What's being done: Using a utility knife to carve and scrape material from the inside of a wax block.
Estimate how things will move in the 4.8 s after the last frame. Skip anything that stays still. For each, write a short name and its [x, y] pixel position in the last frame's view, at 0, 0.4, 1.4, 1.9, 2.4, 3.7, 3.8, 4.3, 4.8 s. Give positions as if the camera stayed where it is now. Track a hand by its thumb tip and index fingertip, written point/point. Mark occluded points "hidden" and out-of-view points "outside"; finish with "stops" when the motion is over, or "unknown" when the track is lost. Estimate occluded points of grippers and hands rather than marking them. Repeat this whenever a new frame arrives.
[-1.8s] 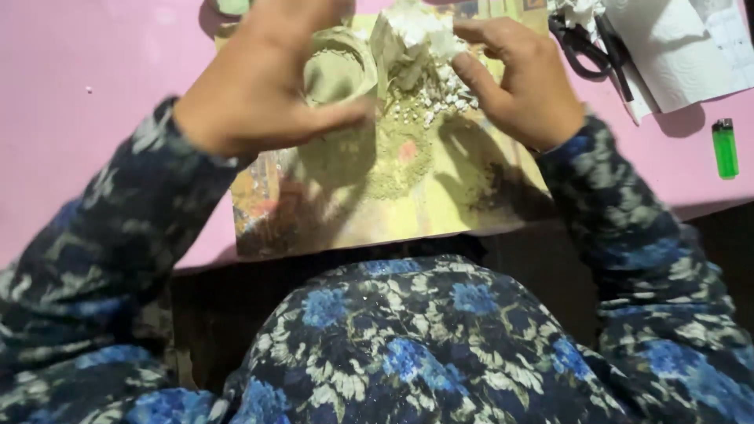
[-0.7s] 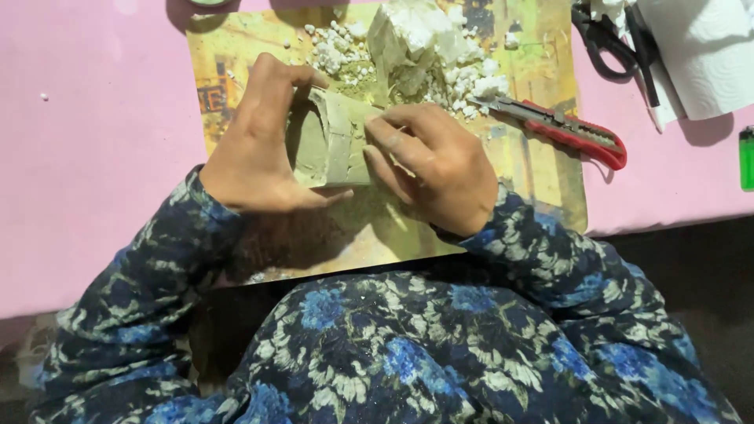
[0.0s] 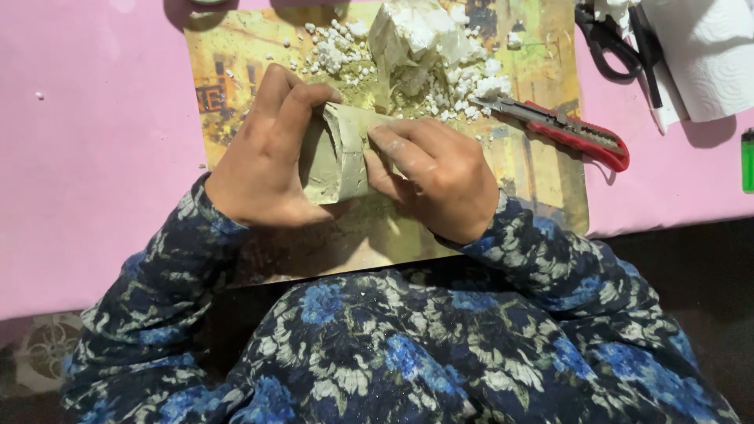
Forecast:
gray-green hollow wax block: [346, 152] [347, 154] [342, 152] [333, 147] [334, 146] [331, 138] stops
left hand: [349, 200]/[333, 93] [351, 199]/[333, 93] [344, 202]/[327, 89] [342, 201]/[320, 84] [345, 194]/[322, 85] [342, 186]/[316, 76] stops
right hand: [372, 159]/[373, 130] [392, 141]/[394, 125] [387, 165]/[359, 127] [378, 186]/[353, 159] [359, 171]/[356, 158] [362, 167]/[364, 152] [363, 165]/[372, 152] stops

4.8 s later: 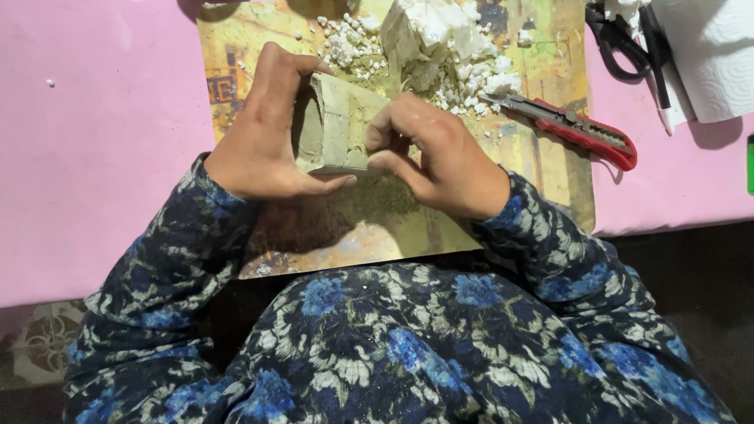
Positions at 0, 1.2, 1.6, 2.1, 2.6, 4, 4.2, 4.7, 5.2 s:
gray-green hollow wax block: [341, 125] [346, 126] [358, 145] [356, 127] [358, 129] [351, 127] [353, 126] stops
red utility knife: [567, 127] [567, 127] [564, 126] [545, 145] [492, 154] [472, 123] [480, 135] [502, 143] [494, 152]
left hand: [350, 177]/[327, 65] [354, 186]/[324, 69] [361, 191]/[359, 98] [356, 179]/[351, 73] [355, 184]/[361, 71] [353, 166]/[355, 69] stops
right hand: [373, 160]/[383, 144] [486, 121]/[497, 116] [525, 128]/[533, 93] [490, 152]/[478, 117] [440, 153]/[452, 138] [392, 114]/[434, 127] [398, 125]/[438, 139] [415, 129]/[453, 143] [411, 145]/[444, 158]

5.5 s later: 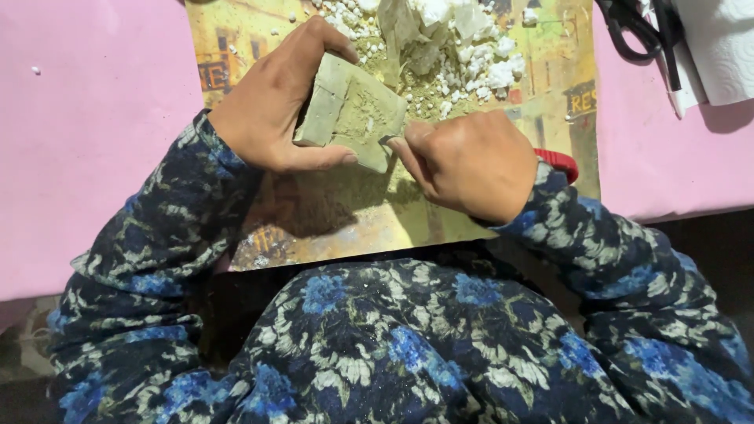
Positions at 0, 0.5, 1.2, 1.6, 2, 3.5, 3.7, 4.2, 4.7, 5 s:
red utility knife: [481, 154] [491, 145] [487, 141] [477, 156] [458, 150] [463, 167] [478, 168] [461, 113] [462, 112] [480, 130]
right hand: [392, 147]/[431, 157] [397, 142]/[442, 158] [400, 132]/[444, 150] [391, 153]/[432, 159] [374, 144]/[414, 154] [391, 166]/[423, 169] [398, 160]/[437, 169] [380, 99]/[421, 114] [383, 103]/[426, 120] [404, 119]/[441, 134]

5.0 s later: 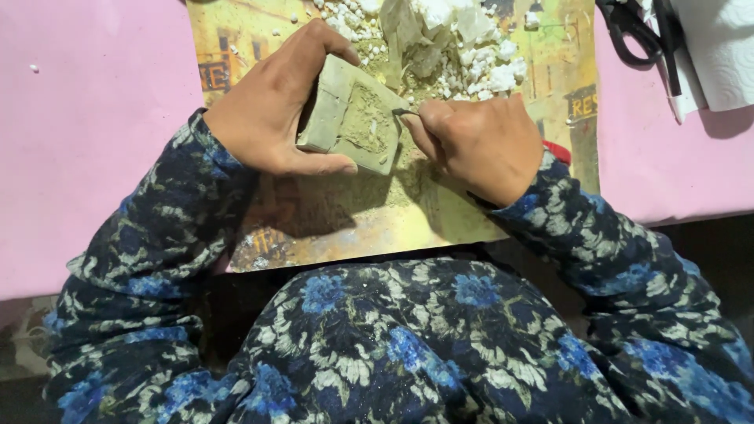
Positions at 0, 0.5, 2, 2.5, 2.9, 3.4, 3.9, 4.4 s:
red utility knife: [483, 133] [470, 107] [468, 123] [468, 127] [469, 131] [521, 109] stops
right hand: [407, 120]/[444, 136] [385, 99]/[428, 109] [403, 105]/[426, 112] [399, 111]/[432, 120] [404, 115]/[437, 132] [425, 96]/[432, 72] [394, 113]/[392, 108] [392, 138]/[390, 100]

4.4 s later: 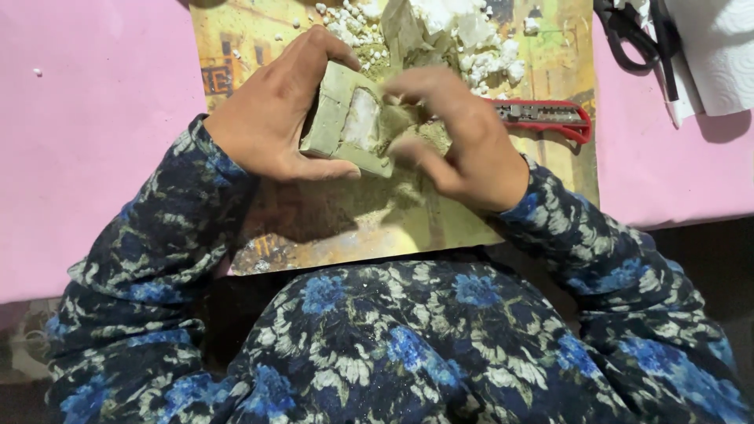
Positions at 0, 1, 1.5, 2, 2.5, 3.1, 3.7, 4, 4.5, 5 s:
left hand: [354, 167]/[350, 58] [353, 171]/[349, 72] stops
right hand: [393, 142]/[391, 104] [403, 165]/[389, 124] [395, 131]/[391, 126] [392, 97]/[401, 94] [405, 123]/[394, 100] [421, 92]/[402, 88] [404, 133]/[389, 120] [415, 158]/[377, 129] [395, 153]/[376, 132] [403, 150]/[381, 129]

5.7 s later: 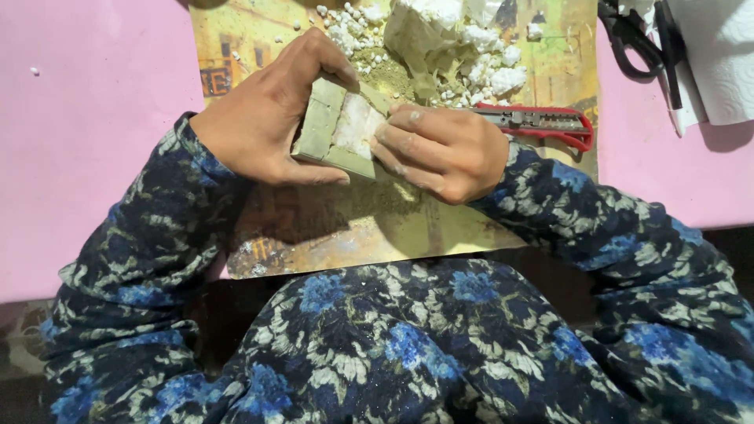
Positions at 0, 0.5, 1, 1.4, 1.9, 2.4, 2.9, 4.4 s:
red utility knife: [524, 121] [524, 121] [524, 121] [524, 121] [527, 118] [473, 115] [475, 123] [486, 118]
left hand: [345, 175]/[349, 77] [342, 175]/[347, 74] [342, 176]/[346, 74] [342, 176]/[345, 76] [345, 178]/[346, 61] stops
right hand: [404, 158]/[376, 139] [389, 155]/[377, 138] [397, 120]/[393, 93] [415, 99]/[410, 87] [484, 122]/[489, 92] [418, 107]/[437, 103] [426, 114]/[444, 115] [415, 115]/[443, 116]

